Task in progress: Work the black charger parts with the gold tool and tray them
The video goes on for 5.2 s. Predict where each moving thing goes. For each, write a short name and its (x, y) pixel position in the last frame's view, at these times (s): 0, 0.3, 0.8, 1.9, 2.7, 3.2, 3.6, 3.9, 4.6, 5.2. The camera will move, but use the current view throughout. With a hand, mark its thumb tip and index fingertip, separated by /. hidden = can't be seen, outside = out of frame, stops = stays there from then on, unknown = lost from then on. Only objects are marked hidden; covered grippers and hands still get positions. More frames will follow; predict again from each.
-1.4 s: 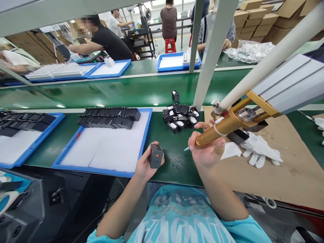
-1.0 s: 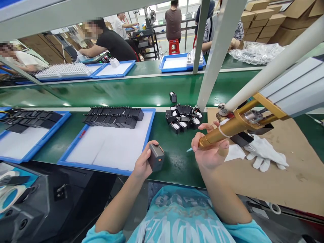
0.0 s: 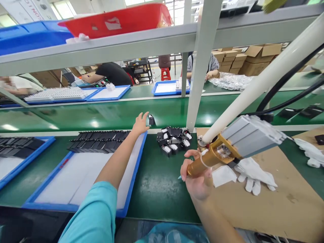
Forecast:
gold glue dispensing tool: (215, 153) (224, 148) (217, 159) (215, 161) (198, 179) (197, 180) (194, 178) (189, 184) (225, 153) (216, 119)
black charger: (151, 120) (151, 120) (151, 175) (160, 194) (155, 199) (155, 201) (157, 195) (160, 196) (156, 188) (164, 188)
black tweezers: hidden hidden hidden hidden hidden hidden hidden hidden (190, 179) (197, 173)
white wiping cloth: hidden hidden hidden hidden hidden hidden hidden hidden (193, 175) (204, 165)
left hand: (148, 128)/(147, 114) (148, 123)/(150, 118) (152, 174)/(152, 170) (159, 191)/(166, 184) (164, 192)/(158, 183) (166, 195)/(161, 186) (170, 191)/(163, 180) (174, 190)/(168, 179) (168, 185)/(166, 170) (175, 191)/(171, 175)
right hand: (210, 169)/(196, 158) (208, 169)/(196, 158) (209, 168)/(197, 157) (207, 169)/(199, 154) (196, 184)/(181, 159) (199, 181)/(184, 168) (196, 183)/(181, 158) (194, 184)/(178, 168) (205, 161)/(211, 151) (202, 179)/(191, 175)

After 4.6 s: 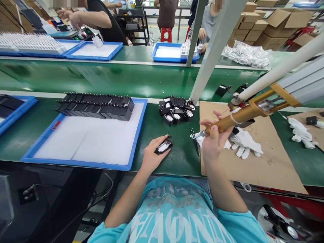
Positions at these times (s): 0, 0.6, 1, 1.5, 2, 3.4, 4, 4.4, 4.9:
gold glue dispensing tool: (254, 108) (258, 64) (258, 64) (258, 64) (258, 64) (258, 64) (264, 84) (260, 84) (262, 90)
black charger: (164, 146) (169, 148) (171, 148) (174, 152) (174, 152) (160, 146) (159, 149) (161, 150) (144, 151)
black tweezers: (195, 142) (196, 141) (214, 160) (200, 165) (202, 167) (210, 138) (215, 141) stops
white wiping cloth: (198, 138) (203, 134) (185, 144) (185, 143) (185, 143) (206, 137) (211, 139) stops
left hand: (169, 148)/(167, 136) (176, 152)/(173, 140) (177, 152)/(176, 140) (177, 157)/(179, 142) (178, 156)/(178, 142) (159, 146)/(166, 140) (163, 148)/(165, 144) (164, 151)/(164, 144) (139, 140)/(149, 138)
right hand: (213, 126)/(221, 117) (199, 145)/(189, 142) (205, 159)/(209, 153) (192, 166)/(192, 165) (194, 166)/(194, 164) (206, 140)/(206, 134) (226, 109)/(239, 91) (236, 106)/(241, 96) (242, 103)/(244, 104)

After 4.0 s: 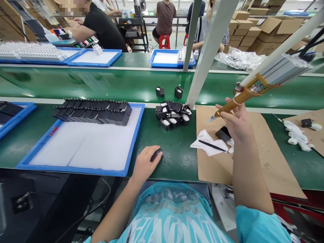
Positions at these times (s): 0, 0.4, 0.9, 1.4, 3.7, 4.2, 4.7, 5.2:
gold glue dispensing tool: (247, 93) (243, 93) (247, 98) (252, 94) (258, 79) (257, 100) (256, 126) (253, 131)
black charger: (155, 155) (158, 155) (139, 157) (133, 120) (131, 111) stops
black charger: (160, 92) (160, 92) (160, 92) (160, 92) hidden (160, 139) (152, 155) (154, 158)
black charger: (179, 92) (179, 92) (179, 92) (179, 92) hidden (169, 139) stops
left hand: (160, 154)/(162, 149) (161, 156)/(161, 149) (135, 146)/(145, 144) (138, 121)/(133, 116) unknown
right hand: (219, 114)/(231, 96) (229, 111)/(234, 100) (235, 108)/(237, 109) (235, 108)/(237, 109) (240, 112)/(239, 109) (237, 115)/(224, 109) (235, 126)/(219, 118) (234, 130)/(220, 122)

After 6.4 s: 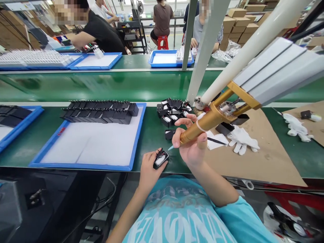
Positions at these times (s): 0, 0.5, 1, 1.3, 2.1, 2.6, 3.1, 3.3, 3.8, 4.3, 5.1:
gold glue dispensing tool: (218, 114) (222, 115) (222, 115) (218, 114) (223, 111) (226, 114) (227, 114) (230, 114) (230, 114) (234, 115) (227, 113)
black charger: (161, 159) (159, 155) (159, 156) (162, 154) (157, 149) (158, 146) (160, 149) (159, 149) (157, 146) (122, 133) (122, 133)
black charger: (170, 134) (170, 134) (170, 134) (170, 134) (170, 134) (170, 134) (170, 134) (170, 134) (170, 134) (170, 134) (164, 146)
left hand: (164, 161)/(160, 150) (166, 158)/(160, 152) (165, 159)/(160, 152) (168, 157)/(163, 150) (163, 152)/(159, 143) (161, 146)/(163, 137) (162, 148)/(163, 142) (162, 148)/(165, 142) (154, 145)/(154, 136) (156, 138)/(148, 122) (168, 151)/(166, 140)
right hand: (205, 132)/(189, 117) (206, 135)/(189, 121) (206, 135)/(192, 121) (202, 135)/(185, 120) (215, 131)/(194, 118) (217, 130)/(200, 123) (219, 132)/(204, 123) (220, 131)/(205, 124) (222, 131)/(208, 124) (226, 132)/(212, 122) (215, 132)/(205, 121)

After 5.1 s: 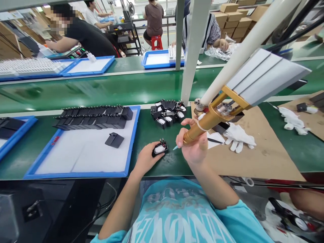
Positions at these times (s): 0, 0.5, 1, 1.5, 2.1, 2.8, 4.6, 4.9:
gold glue dispensing tool: (215, 115) (209, 113) (205, 113) (203, 113) (213, 113) (217, 112) hidden hidden
black charger: (114, 140) (114, 140) (114, 140) (114, 140) (114, 140) (114, 140) (92, 171) (90, 173)
black charger: (160, 149) (161, 153) (163, 152) (164, 153) (158, 150) (161, 152) (105, 159) (104, 159)
left hand: (164, 154)/(161, 143) (166, 156)/(162, 148) (167, 154)/(164, 147) (168, 154)/(164, 145) (161, 149)/(163, 142) (162, 154)/(163, 148) (68, 175)/(93, 151) (69, 178)/(93, 153)
right hand: (204, 134)/(195, 124) (185, 132)/(184, 124) (185, 135)/(181, 121) (187, 138)/(180, 122) (204, 133)/(189, 124) (207, 132)/(197, 124) unknown

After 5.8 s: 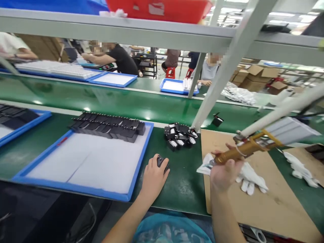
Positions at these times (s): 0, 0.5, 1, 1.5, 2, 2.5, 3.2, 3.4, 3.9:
gold glue dispensing tool: (253, 144) (247, 136) (243, 134) (240, 134) (240, 135) (244, 136) (250, 134) stops
black charger: (165, 166) (166, 165) (165, 167) (170, 168) (173, 173) (175, 184) (170, 184) (171, 184) (167, 168)
left hand: (166, 168)/(167, 160) (165, 166)/(167, 159) (161, 175)/(164, 168) (166, 176)/(171, 169) (177, 175)/(175, 161) (176, 183)/(176, 175) (166, 170)/(173, 168) (165, 170)/(173, 167) (169, 169)/(170, 159)
right hand: (231, 159)/(236, 150) (228, 151)/(234, 143) (225, 152)/(230, 143) (222, 152)/(228, 143) (223, 152)/(228, 143) (222, 153)/(229, 143) (223, 153)/(231, 144) stops

